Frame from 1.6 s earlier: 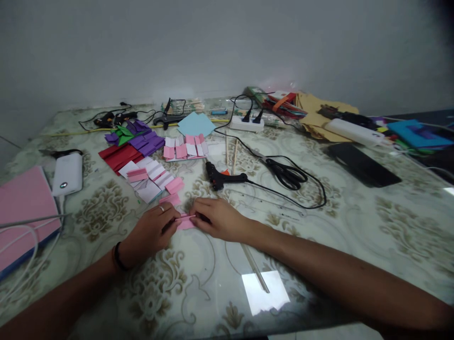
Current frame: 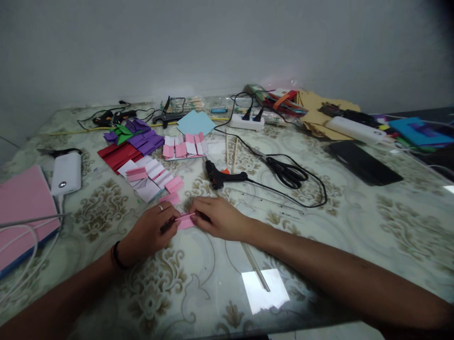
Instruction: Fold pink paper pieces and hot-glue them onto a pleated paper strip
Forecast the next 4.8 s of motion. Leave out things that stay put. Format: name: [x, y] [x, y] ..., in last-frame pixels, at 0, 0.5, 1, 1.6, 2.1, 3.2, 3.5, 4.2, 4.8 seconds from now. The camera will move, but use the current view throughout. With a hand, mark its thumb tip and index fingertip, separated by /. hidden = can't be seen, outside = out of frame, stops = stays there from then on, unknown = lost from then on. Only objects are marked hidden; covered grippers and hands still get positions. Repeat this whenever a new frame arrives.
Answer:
folded pink paper piece: [185, 221] [184, 219] [184, 221] [184, 220] [184, 221] hidden hidden hidden [180, 208]
folded pink paper piece: [171, 198] [171, 198] [171, 198] [174, 199] [175, 201] [179, 205] [180, 207] [182, 215] [186, 228]
left hand: [176, 219]/[178, 223] [173, 214]/[176, 216] [168, 208]/[172, 206] [163, 206]/[171, 205] [165, 207]/[171, 202] [166, 210]/[172, 210] [167, 211]/[172, 214] [174, 219]/[179, 217] [179, 225]/[186, 225]
right hand: [193, 218]/[193, 218] [193, 218]/[193, 218] [193, 217]/[193, 218] [193, 217]/[193, 218] [193, 217]/[192, 217] [196, 215]/[184, 208] [192, 215]/[186, 207] [189, 219]/[189, 210] [191, 222]/[189, 218]

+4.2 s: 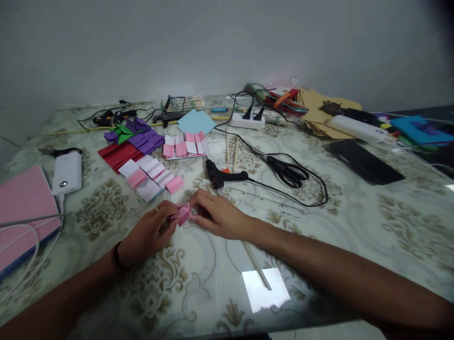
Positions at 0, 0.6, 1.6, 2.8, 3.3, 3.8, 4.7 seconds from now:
folded pink paper piece: [183, 214] [187, 227] stops
left hand: [174, 218]/[180, 217] [180, 224]/[186, 224] [181, 227]/[186, 223] [183, 230]/[187, 224] [182, 228]/[186, 223] [180, 225]/[185, 225] [181, 227]/[184, 226]
right hand: [189, 219]/[189, 209] [192, 222]/[189, 217] [190, 227]/[189, 219] [190, 227]/[188, 219] [189, 225]/[187, 218] [189, 225]/[187, 218] [192, 225]/[195, 223]

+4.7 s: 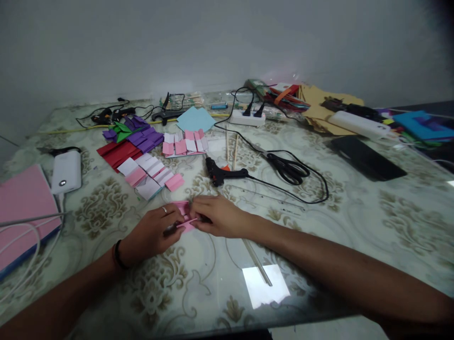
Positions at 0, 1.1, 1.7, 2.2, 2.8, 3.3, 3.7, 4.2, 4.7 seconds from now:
folded pink paper piece: [181, 206] [181, 206] [181, 206] [181, 206] [181, 206] [181, 206] [181, 206] [181, 206] [153, 194]
folded pink paper piece: [187, 224] [189, 223] [192, 223] [188, 224] [186, 227] [187, 224] [186, 224] [186, 223] [207, 223]
left hand: [181, 225]/[184, 224] [179, 226]/[183, 231] [178, 227]/[188, 229] [179, 225]/[188, 224] [179, 229]/[190, 221] [184, 229]/[190, 219] [179, 226]/[189, 220] [173, 227]/[183, 227] [151, 198]/[159, 194]
right hand: [192, 223]/[194, 221] [191, 230]/[192, 222] [192, 230]/[193, 222] [190, 232]/[192, 222] [194, 220]/[191, 220] [193, 215]/[189, 214] [194, 214]/[190, 215] [218, 178]/[213, 177] [230, 179]/[228, 168]

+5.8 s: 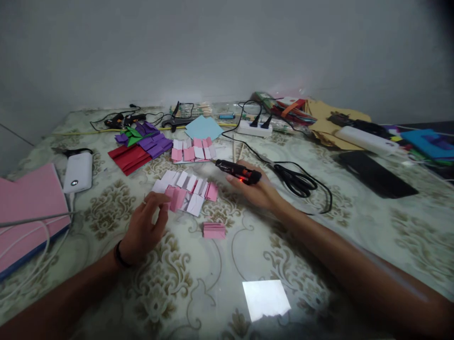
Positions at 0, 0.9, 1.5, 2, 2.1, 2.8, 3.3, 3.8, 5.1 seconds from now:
black hot glue gun: [239, 172] [233, 175] [228, 179] [238, 168] [237, 169] [246, 162] [241, 165] [268, 148] [270, 146]
white pleated paper strip: [182, 192] [181, 191] [180, 191] [170, 181] [171, 182] [170, 185] [185, 194] [187, 195] [172, 179]
folded pink paper piece: hidden [192, 223] [191, 222] [178, 209] [180, 211] [168, 202] [188, 217] [188, 211] [150, 175]
small pink paper slip: [176, 197] [148, 176] stops
left hand: [166, 208]/[173, 206] [179, 228]/[194, 223] [180, 228]/[194, 222] [170, 215]/[182, 209] [172, 217]/[184, 212] [162, 208]/[170, 203] [176, 219]/[187, 223] [184, 219]/[187, 224] [150, 182]/[147, 183]
right hand: [225, 177]/[236, 181] [220, 183]/[224, 187] [217, 187]/[220, 188] [228, 173]/[237, 179] [227, 173]/[235, 179] [236, 160]/[231, 174] [232, 167]/[231, 180] [260, 145]/[252, 160] [262, 145]/[257, 160]

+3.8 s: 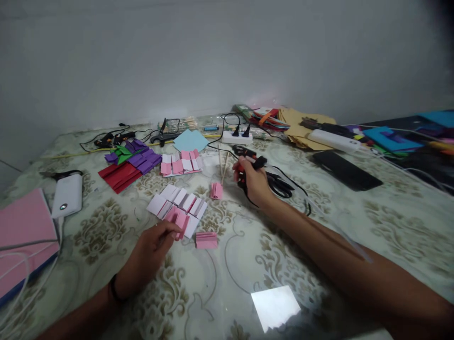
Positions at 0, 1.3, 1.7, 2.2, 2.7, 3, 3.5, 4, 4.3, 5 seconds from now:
black hot glue gun: [248, 157] [251, 155] [248, 157] [239, 161] [219, 184] [221, 200] [223, 228] [217, 236] [218, 232] [197, 230]
white pleated paper strip: [177, 208] [162, 195] [167, 222] [167, 220] [178, 213] [181, 213] stops
folded pink paper piece: [180, 224] [140, 193] [147, 225] [155, 220] [180, 250] [182, 257] stops
left hand: [175, 232]/[180, 237] [139, 199]/[137, 200] [140, 235]/[142, 237] [151, 228]/[154, 228] [161, 257]/[174, 263] [170, 262]/[181, 265] [173, 270]/[192, 261] [172, 273]/[188, 267] [168, 275]/[186, 269] [170, 273]/[181, 271]
right hand: [240, 155]/[236, 169] [242, 155]/[241, 168] [239, 158]/[238, 172] [232, 160]/[226, 174] [208, 195]/[214, 203] [205, 211]/[215, 213] [207, 237]/[216, 238] [203, 242]/[211, 245] [207, 239]/[218, 243] [186, 235]/[202, 239]

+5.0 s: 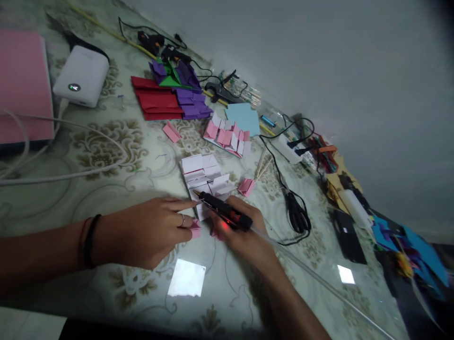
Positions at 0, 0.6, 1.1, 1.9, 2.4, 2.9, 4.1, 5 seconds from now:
black hot glue gun: [226, 212] [225, 212] [229, 210] [242, 213] [239, 219] [224, 215] [235, 219] [251, 216]
right hand: [212, 210]/[225, 222] [211, 212]/[226, 223] [219, 211]/[231, 221] [232, 213]/[239, 221] [227, 219]/[232, 225] [213, 217]/[223, 224] [226, 223]/[227, 225] [234, 217]/[237, 221]

